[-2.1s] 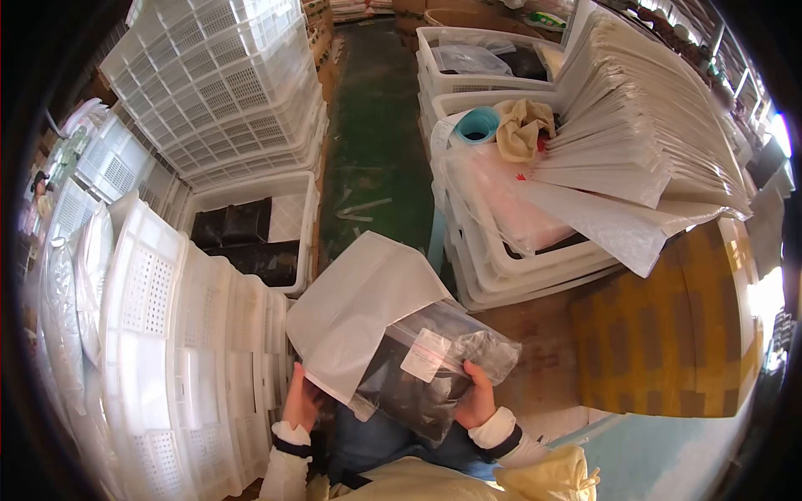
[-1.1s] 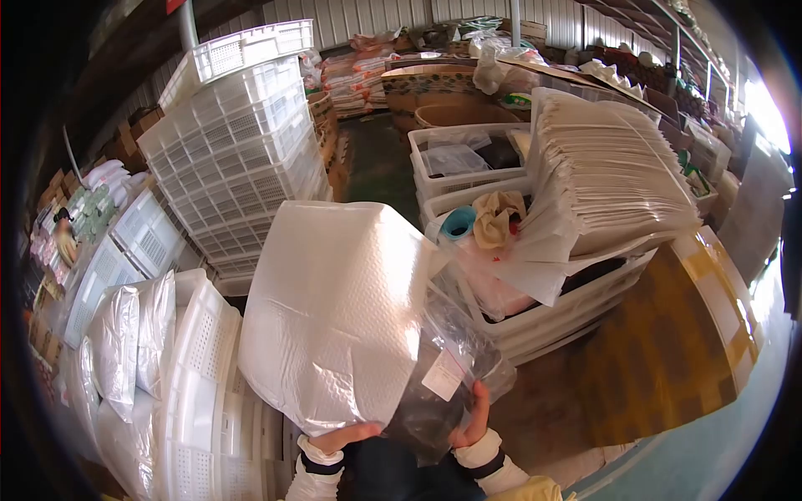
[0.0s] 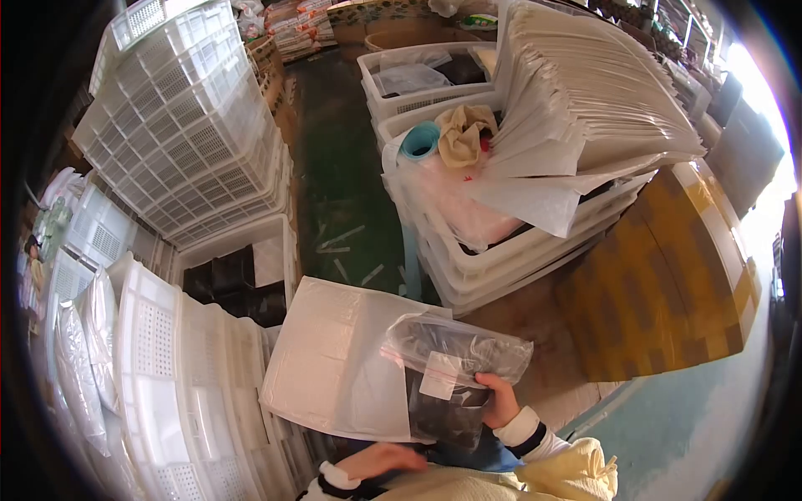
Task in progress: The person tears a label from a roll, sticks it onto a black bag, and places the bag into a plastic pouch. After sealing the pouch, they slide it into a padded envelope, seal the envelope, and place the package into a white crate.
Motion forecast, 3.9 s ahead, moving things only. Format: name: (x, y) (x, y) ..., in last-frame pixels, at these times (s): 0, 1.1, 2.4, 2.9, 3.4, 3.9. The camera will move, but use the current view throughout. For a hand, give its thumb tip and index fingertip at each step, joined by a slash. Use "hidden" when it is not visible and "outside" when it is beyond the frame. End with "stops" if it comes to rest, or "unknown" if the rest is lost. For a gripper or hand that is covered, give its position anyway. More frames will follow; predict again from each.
white padded envelope: (345, 361) (339, 345) (351, 351) (352, 349) (343, 360) (342, 360)
left hand: (414, 458)/(422, 452) (387, 340)/(383, 325) (405, 375)/(408, 356) (398, 394)/(391, 359) (423, 419)/(408, 378) (328, 428)/(330, 425)
right hand: (478, 376)/(457, 371) (480, 372)/(465, 369) (477, 362)/(464, 357) (473, 371)/(459, 363) (456, 368)/(447, 354) (458, 363)/(440, 360)

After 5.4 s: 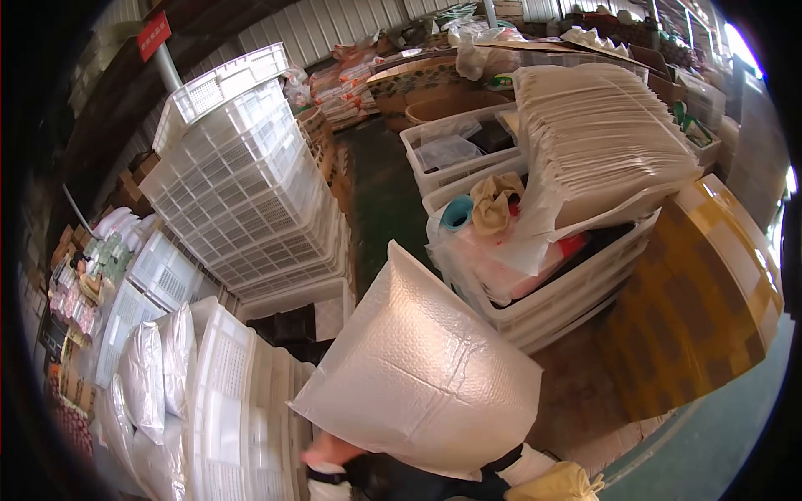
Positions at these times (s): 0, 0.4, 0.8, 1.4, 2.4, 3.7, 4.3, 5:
white padded envelope: (420, 376) (444, 389) (442, 361) (432, 408) (452, 419) (433, 422) (422, 408) (422, 408)
thin adhesive liner strip: hidden hidden hidden hidden hidden (369, 339) (411, 386) (371, 330)
left hand: (356, 451)/(367, 406) (370, 413)/(411, 396) (346, 437)/(380, 400) (369, 467)/(382, 459) (387, 396)/(390, 391) (360, 376)/(363, 373) (414, 395)/(420, 352) (366, 350)/(366, 346)
right hand: (456, 400)/(437, 391) (447, 404)/(423, 386) (536, 426)/(539, 382) (477, 392)/(473, 382) (494, 392)/(491, 387) (371, 325)/(372, 327) (402, 339)/(396, 339) (508, 344)/(503, 337)

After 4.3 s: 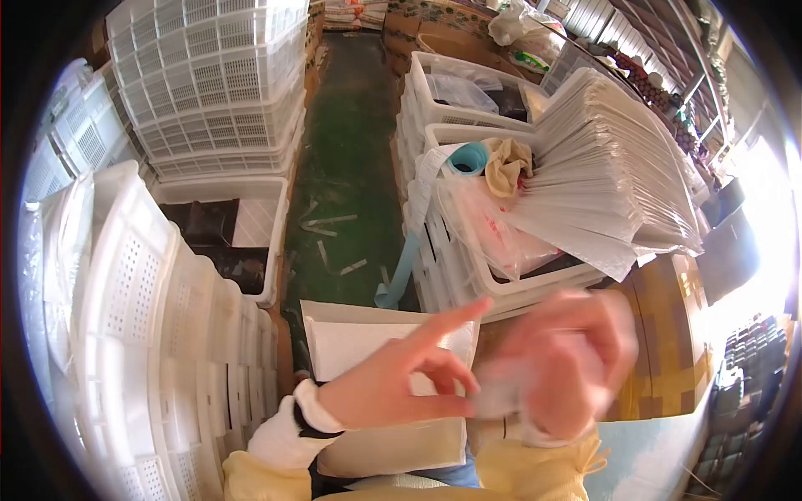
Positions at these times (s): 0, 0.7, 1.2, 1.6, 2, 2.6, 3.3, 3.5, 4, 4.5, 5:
white padded envelope: (388, 376) (388, 376) (388, 376) (404, 383) (402, 384) (412, 377) (399, 381) (399, 378) (402, 371) (398, 382) (403, 391)
thin adhesive liner strip: (499, 391) (309, 252) hidden hidden hidden hidden hidden hidden hidden hidden hidden
left hand: (460, 392)/(471, 331) (297, 275)/(297, 270) (284, 274)/(295, 274) (344, 354)/(337, 334) (346, 356)/(342, 340) (407, 403)/(409, 356) unknown
right hand: (544, 335)/(536, 332) (508, 327)/(504, 318) (495, 335)/(495, 329) (492, 346)/(492, 333) (454, 358)/(449, 339) (439, 316)/(443, 316) (430, 311)/(432, 310) (424, 306)/(428, 304) (455, 339)/(471, 331) (446, 375)/(440, 359) (453, 375)/(447, 361)

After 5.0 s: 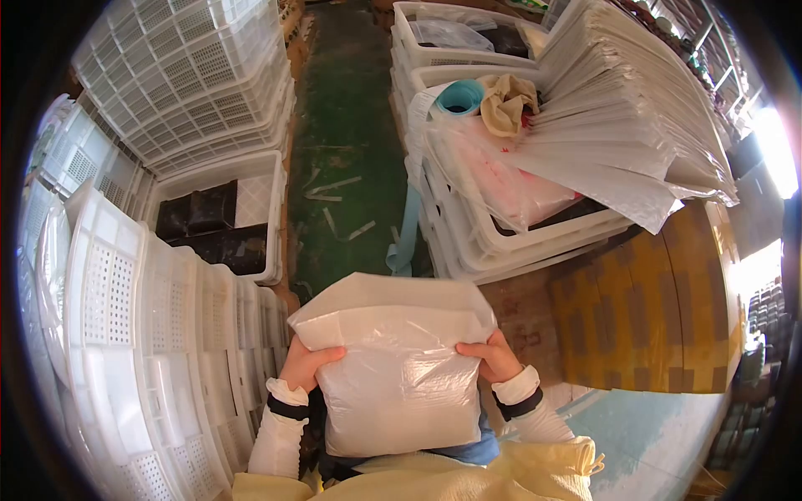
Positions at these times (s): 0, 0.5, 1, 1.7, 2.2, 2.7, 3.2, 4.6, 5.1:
white padded envelope: (397, 369) (401, 399) (401, 400) (400, 405) (400, 409) (397, 405) (402, 404) (360, 337) (315, 286)
left hand: (344, 349)/(336, 320) (320, 368)/(322, 368) (296, 400)/(297, 382) (310, 436)/(311, 435) (322, 439)/(322, 435) (387, 450)/(357, 413) (352, 417)/(314, 390) (320, 340)/(312, 330) (183, 184)/(200, 211)
right hand: (459, 346)/(452, 329) (475, 378)/(469, 357) (504, 394)/(505, 377) (502, 412)/(499, 407) (501, 400)/(500, 395) (442, 440)/(432, 416) (455, 394)/(475, 362) (404, 331)/(404, 323) (410, 240)/(401, 261)

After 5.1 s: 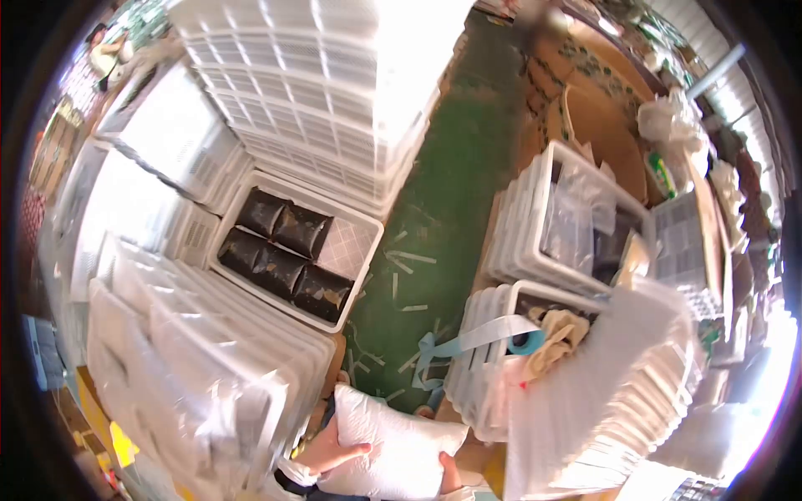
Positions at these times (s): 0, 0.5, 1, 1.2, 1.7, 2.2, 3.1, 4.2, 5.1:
white padded envelope: (395, 448) (338, 365) (317, 296) (317, 253) (328, 244) stops
black bag with tan patches: (322, 292) (322, 292) (322, 292) (322, 292) (322, 292) (322, 292) (319, 295) (307, 296) (318, 236)
left hand: (372, 449)/(351, 405) (149, 449)/(211, 393) (245, 290)/(229, 290) (276, 239)/(272, 261) (298, 241)/(298, 257) (327, 245)/(318, 264) (308, 301)/(309, 317) (294, 274)/(296, 275) (268, 253)/(277, 281)
right hand: (438, 453)/(431, 443) outside/(483, 493) (292, 270)/(314, 240) (296, 227)/(312, 209) (315, 217)/(329, 219) (317, 227)/(320, 218) (303, 280)/(319, 264) (315, 296)/(318, 285) (328, 204)/(330, 195)

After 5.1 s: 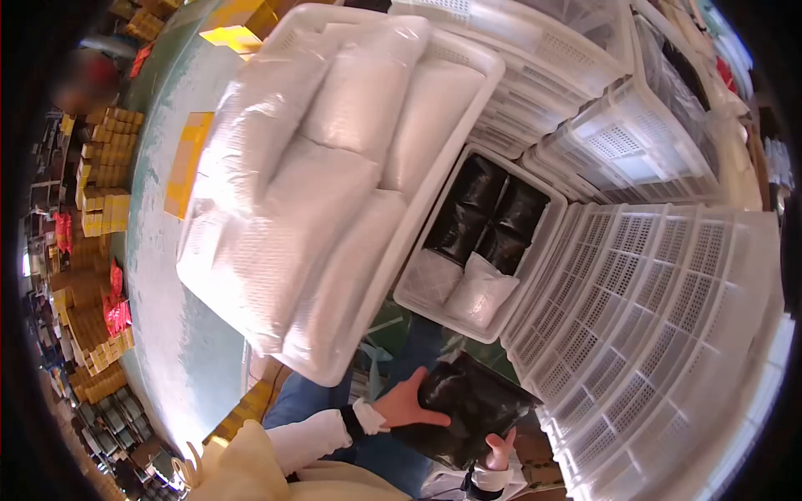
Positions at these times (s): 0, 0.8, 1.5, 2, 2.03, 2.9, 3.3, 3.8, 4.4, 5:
black bag with tan patches: (466, 411) (320, 436) (324, 373) (319, 370) (316, 370) (296, 379) (302, 382) (303, 391) (299, 399) (299, 399)
blue label roll with trailing strip: hidden (379, 461) (379, 461) (379, 461) (379, 461) (379, 461) (379, 461) (379, 461) (363, 467) (360, 467)
left hand: (449, 423)/(434, 376) (306, 439)/(308, 398) (317, 377)/(333, 349) (316, 359)/(331, 339) (315, 359)/(330, 340) (297, 364)/(307, 354) (312, 361)/(317, 348) (378, 413)/(403, 415) (347, 402)/(354, 407) (343, 407)/(347, 409)
right hand: (484, 437)/(501, 407) (340, 449)/(338, 434) (322, 386)/(325, 384) (322, 390)/(320, 386) (320, 389)/(318, 386) (321, 385)/(335, 394) (314, 391)/(329, 408) (325, 404)/(332, 407) (338, 413)/(342, 423) (337, 425)/(339, 429)

